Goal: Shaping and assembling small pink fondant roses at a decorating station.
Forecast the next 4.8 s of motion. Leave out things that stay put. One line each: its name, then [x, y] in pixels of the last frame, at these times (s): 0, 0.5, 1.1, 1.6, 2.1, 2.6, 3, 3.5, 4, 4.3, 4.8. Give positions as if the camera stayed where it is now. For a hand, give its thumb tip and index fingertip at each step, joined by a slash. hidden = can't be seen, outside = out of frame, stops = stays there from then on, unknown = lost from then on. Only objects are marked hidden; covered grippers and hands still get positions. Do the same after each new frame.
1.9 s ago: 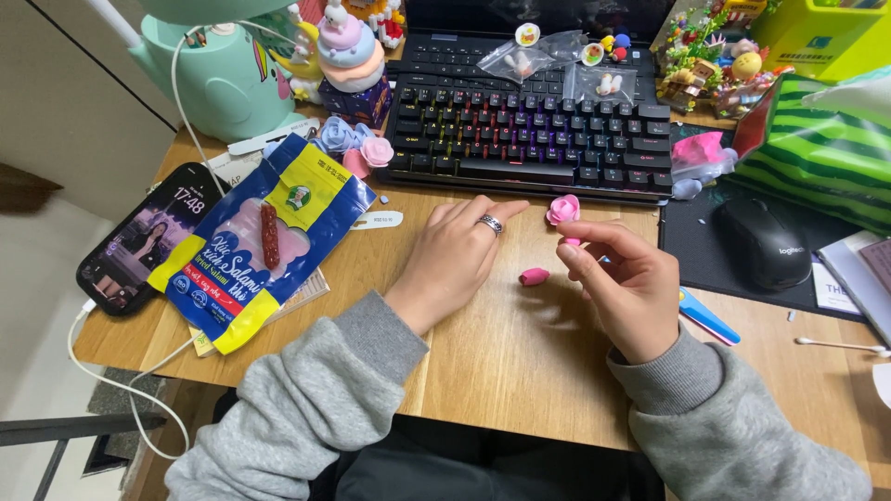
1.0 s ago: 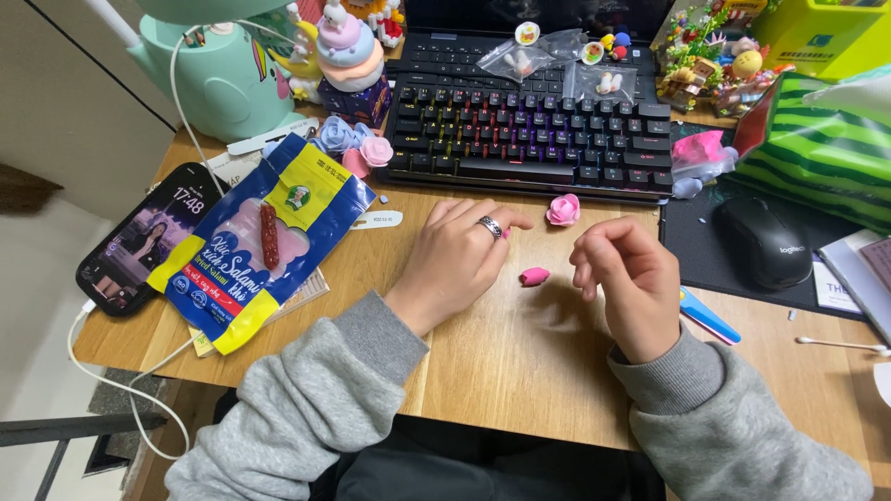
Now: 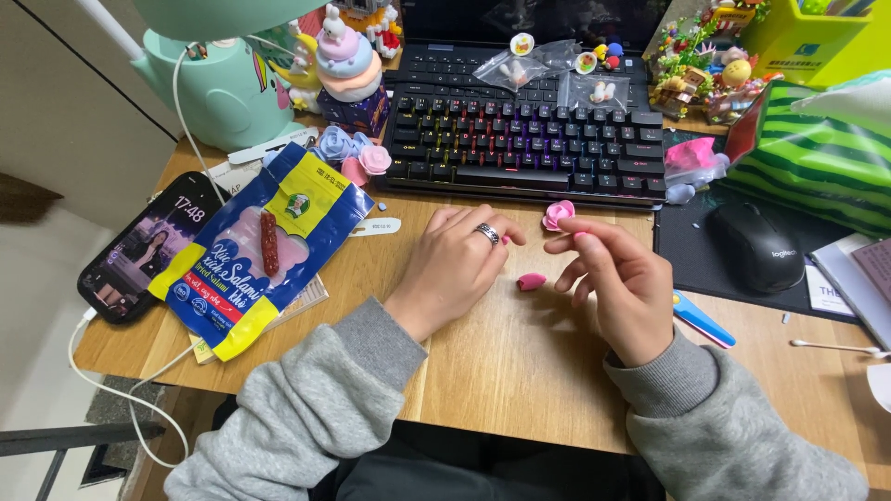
small pink fondant petal: [572, 239] [581, 239] [592, 238] [597, 260] [588, 249] [578, 238] [589, 265] [560, 262] [529, 258] [548, 219] [542, 238]
pink fondant lump: [507, 239] hidden hidden hidden hidden hidden hidden hidden [478, 241] stops
left hand: [502, 242]/[516, 244] [505, 238]/[518, 231] [497, 245]/[521, 233] [505, 245]/[515, 234] [489, 237]/[518, 206] [501, 243]/[513, 227] [502, 253]/[508, 237] [538, 267]/[550, 247] [533, 263]/[510, 261] [530, 247]/[542, 229] [532, 263]/[518, 260]
right hand: [582, 238]/[562, 223] [583, 240]/[567, 251] [605, 231]/[569, 234] [607, 233]/[580, 280] [593, 236]/[567, 243] [585, 236]/[558, 224] [596, 237]/[573, 284] [552, 260]/[536, 254] [572, 249]/[543, 246] stops

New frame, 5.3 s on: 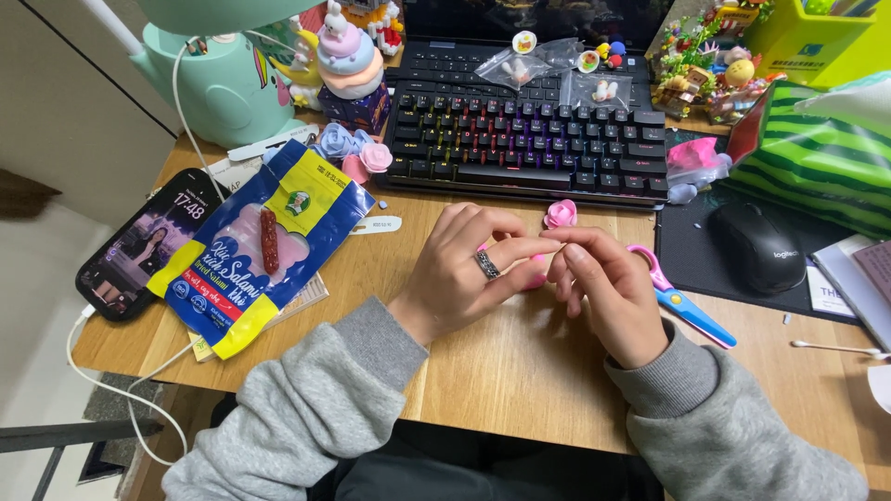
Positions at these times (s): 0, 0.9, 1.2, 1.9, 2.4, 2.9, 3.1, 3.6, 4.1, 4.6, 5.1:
small pink fondant petal: [539, 257] [548, 260] [548, 260] [552, 252] [549, 254] [551, 254] stops
left hand: [544, 264]/[548, 245] [548, 271]/[541, 252] [537, 260]/[534, 248] [544, 261]/[549, 257] [543, 265]/[549, 269] [544, 261]/[546, 262] stops
right hand: [576, 249]/[549, 235] [558, 261]/[541, 254] [553, 261]/[539, 249] [558, 254]/[551, 244] [556, 257]/[548, 242] [555, 258]/[546, 240] [554, 260]/[551, 238] stops

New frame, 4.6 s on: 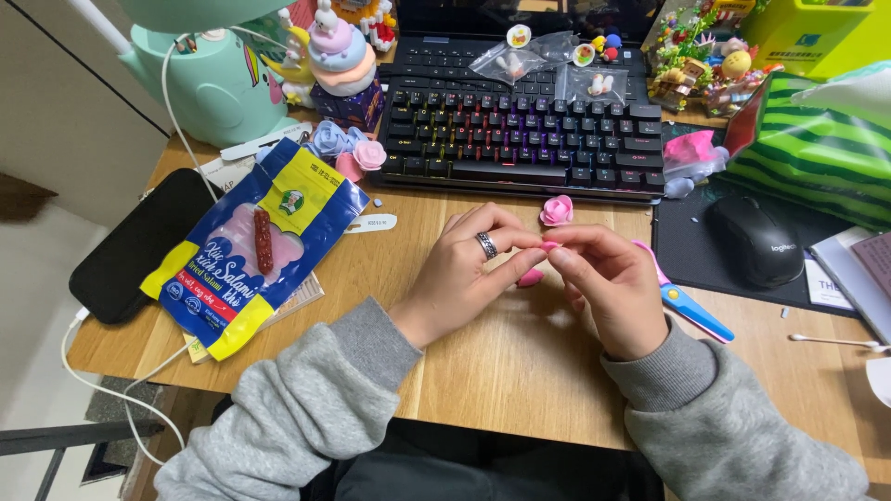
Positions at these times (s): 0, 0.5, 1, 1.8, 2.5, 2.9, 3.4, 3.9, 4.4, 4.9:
left hand: [539, 254]/[543, 251] [541, 257]/[545, 251] [549, 275]/[547, 258] [544, 273]/[543, 259] [541, 263]/[544, 257] stops
right hand: [548, 250]/[548, 233] [551, 251]/[550, 233] [554, 256]/[546, 249] [550, 261]/[546, 248] [545, 259]/[545, 237] [549, 253]/[548, 241] [551, 248]/[549, 240] [548, 252]/[548, 239] [537, 270]/[544, 232] [552, 252]/[548, 234]

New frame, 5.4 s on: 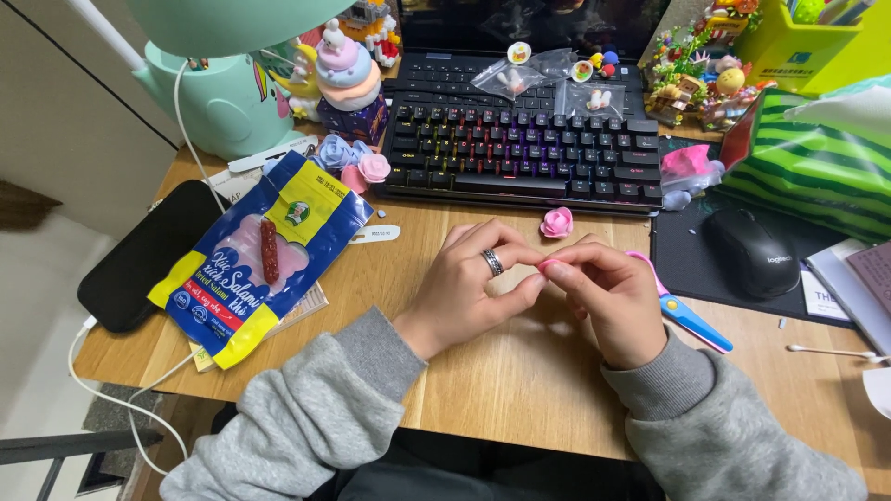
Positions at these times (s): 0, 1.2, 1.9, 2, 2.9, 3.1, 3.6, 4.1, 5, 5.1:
small pink fondant petal: [547, 263] [549, 268] [548, 268] [548, 268] [548, 259] [541, 251] [543, 256] [529, 244] stops
left hand: [542, 279]/[541, 268] [543, 283]/[545, 271] [543, 283]/[545, 270] [543, 282]/[546, 269] [546, 267]/[549, 246] [538, 254]/[540, 242] [545, 267]/[544, 245] [534, 248]/[538, 243] stops

